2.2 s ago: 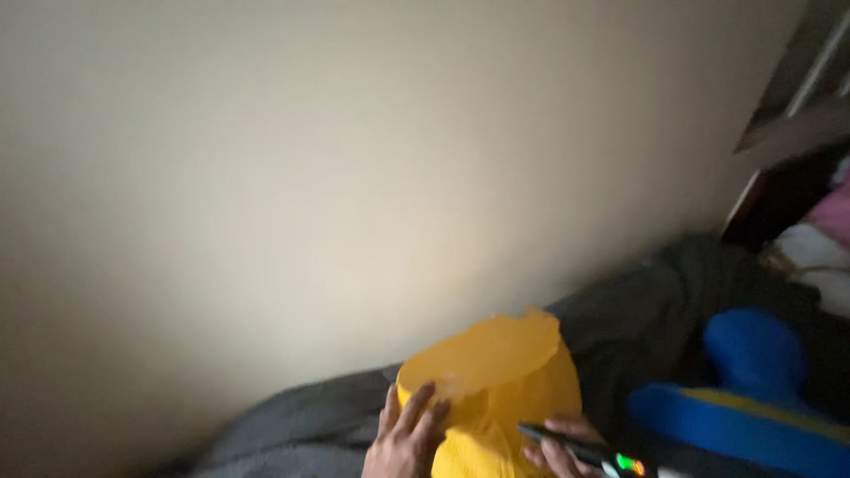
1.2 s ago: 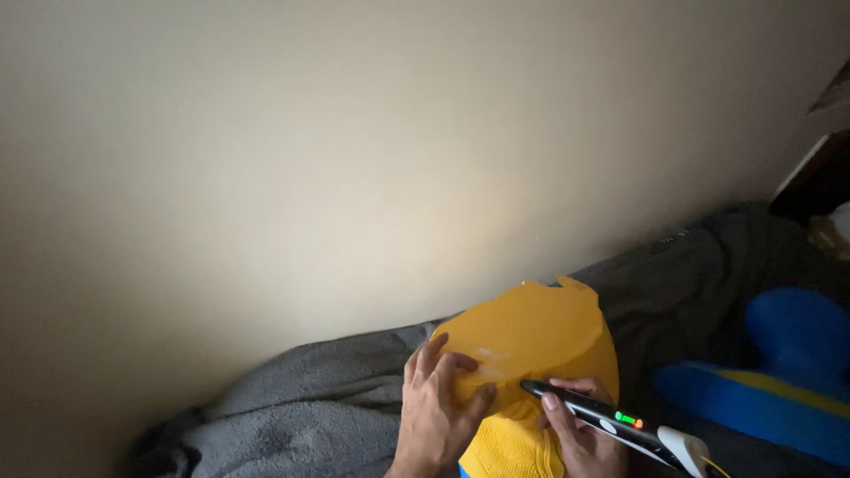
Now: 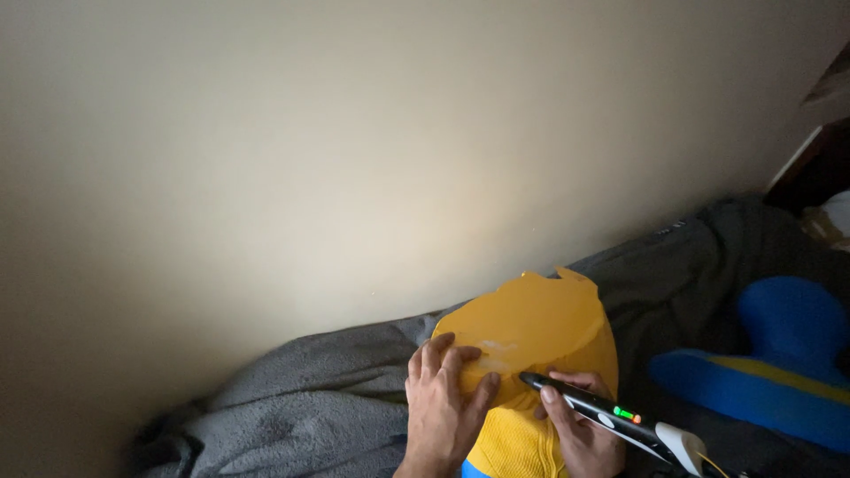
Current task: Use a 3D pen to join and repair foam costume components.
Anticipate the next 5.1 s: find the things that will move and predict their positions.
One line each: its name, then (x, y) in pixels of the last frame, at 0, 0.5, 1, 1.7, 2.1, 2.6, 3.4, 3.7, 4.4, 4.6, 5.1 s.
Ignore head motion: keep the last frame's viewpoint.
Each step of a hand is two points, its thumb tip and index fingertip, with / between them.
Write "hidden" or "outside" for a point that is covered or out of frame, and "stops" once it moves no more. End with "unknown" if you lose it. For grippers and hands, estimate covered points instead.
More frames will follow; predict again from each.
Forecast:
left hand: (492, 381)/(471, 352) (492, 383)/(470, 353) (492, 383)/(470, 354) (492, 384)/(470, 356) (495, 388)/(477, 359) (492, 390)/(502, 371) stops

